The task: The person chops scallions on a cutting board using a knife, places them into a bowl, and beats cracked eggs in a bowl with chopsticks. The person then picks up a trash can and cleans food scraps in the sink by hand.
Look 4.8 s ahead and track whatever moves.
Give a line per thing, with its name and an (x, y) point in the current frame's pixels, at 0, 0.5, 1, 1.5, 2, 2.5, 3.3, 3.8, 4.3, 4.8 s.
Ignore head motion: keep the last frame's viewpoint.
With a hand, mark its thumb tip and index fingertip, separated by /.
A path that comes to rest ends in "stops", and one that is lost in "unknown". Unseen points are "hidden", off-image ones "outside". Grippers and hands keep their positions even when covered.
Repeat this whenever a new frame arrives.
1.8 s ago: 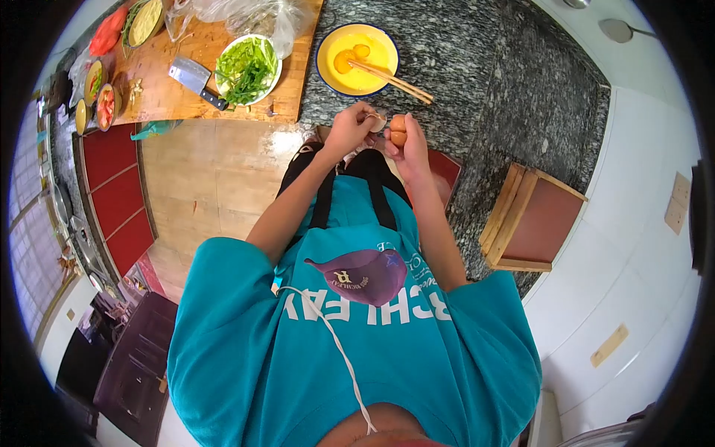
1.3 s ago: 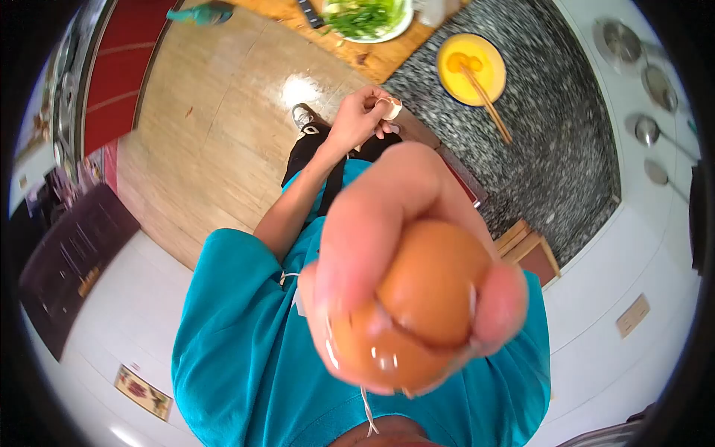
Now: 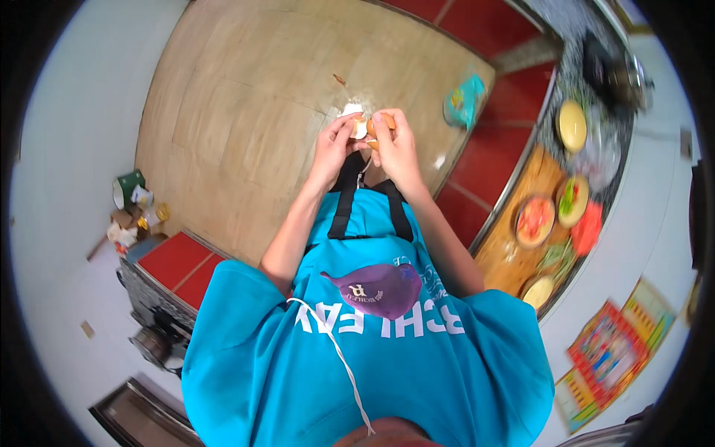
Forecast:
stacked brown eggshells: (383, 126) outside outside outside hidden hidden hidden hidden hidden hidden
eggshell half: (357, 127) outside hidden hidden hidden hidden hidden hidden hidden hidden
left hand: (350, 121)/(361, 115) outside outside outside outside outside outside outside outside (353, 82)/(358, 87)
right hand: (376, 117)/(374, 122) outside outside outside outside outside outside outside outside (288, 110)/(299, 118)

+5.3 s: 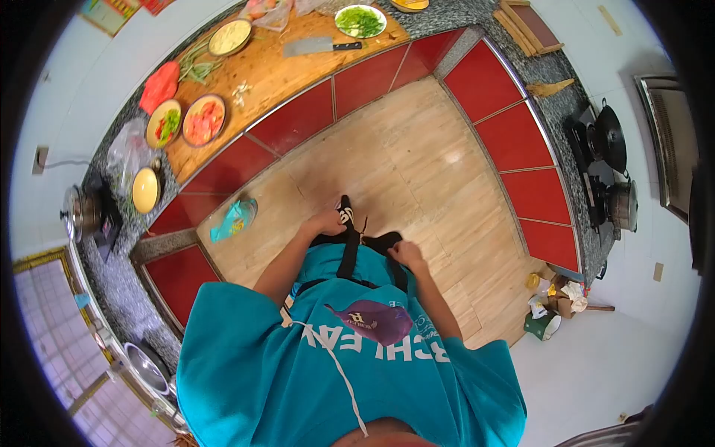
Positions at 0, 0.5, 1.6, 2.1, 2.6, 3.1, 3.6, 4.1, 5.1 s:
left hand: (346, 228)/(337, 229) (373, 137)/(371, 139) (404, 10)/(399, 10) (408, 7)/(405, 7) (405, 4)/(402, 6) stops
right hand: (388, 247)/(394, 250) (446, 122)/(448, 123) outside outside outside outside outside outside outside

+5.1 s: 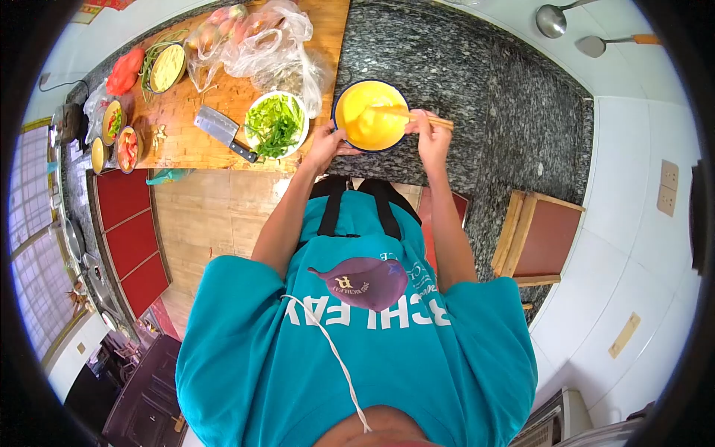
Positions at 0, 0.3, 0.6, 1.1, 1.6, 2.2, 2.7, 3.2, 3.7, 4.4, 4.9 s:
pair of wooden chopsticks: (413, 115) (411, 122) (409, 118) (411, 112) (405, 120) (408, 120) (412, 113) (411, 128) (414, 131) (409, 122) (414, 116)

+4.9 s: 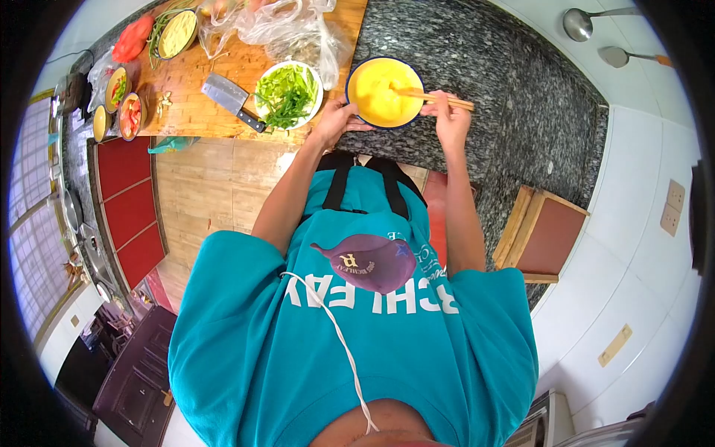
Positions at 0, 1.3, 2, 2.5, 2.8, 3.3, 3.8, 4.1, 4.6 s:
left hand: (360, 108)/(365, 103) (361, 110)/(367, 106) (359, 111)/(365, 105) (359, 113)/(366, 107) (361, 113)/(367, 108) (362, 117)/(369, 109) (367, 114)/(367, 106) (326, 135)/(332, 133) (259, 136)/(268, 137)
right hand: (438, 92)/(429, 94) (428, 89)/(420, 91) (434, 99)/(425, 99) (433, 97)/(427, 97) (436, 104)/(430, 107) (445, 104)/(435, 104) (414, 132)/(408, 138) (358, 136)/(347, 143) (294, 133)/(295, 127)

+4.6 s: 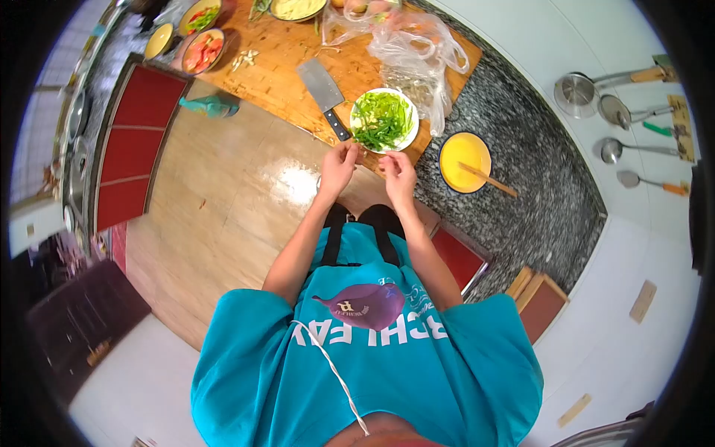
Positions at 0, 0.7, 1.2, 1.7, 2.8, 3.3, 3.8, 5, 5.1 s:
bowl of potato strips: (297, 7) (297, 7) (297, 7) (299, 3) (315, 23) (315, 23) (315, 23) hidden hidden
left hand: (355, 145)/(359, 150) (378, 55)/(365, 49) (394, 32)/(393, 30) (300, 16)/(308, 21) (281, 56)/(281, 68) (223, 100)/(233, 97) (142, 160)/(142, 157) (94, 243)/(95, 240) (91, 250)/(92, 248)
right hand: (386, 158)/(387, 153) (444, 62)/(465, 59) (394, 59)/(399, 50) (343, 28)/(346, 35) (334, 62)/(340, 56) (232, 79)/(231, 79) (158, 111)/(161, 111) (33, 271)/(33, 277) (36, 281)/(36, 286)

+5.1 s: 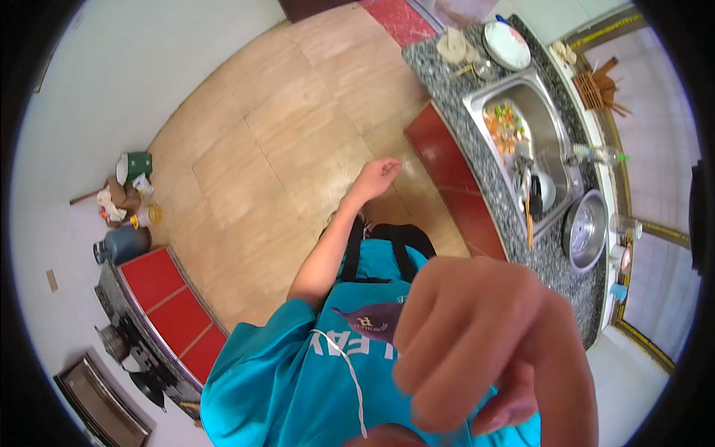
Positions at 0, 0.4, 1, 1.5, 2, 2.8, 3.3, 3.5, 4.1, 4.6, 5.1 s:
left hand: (396, 169)/(399, 166) (377, 37)/(383, 41) outside outside outside outside outside outside outside outside outside
right hand: (509, 419)/outside (388, 17)/(382, 17) outside outside outside outside outside outside outside outside outside

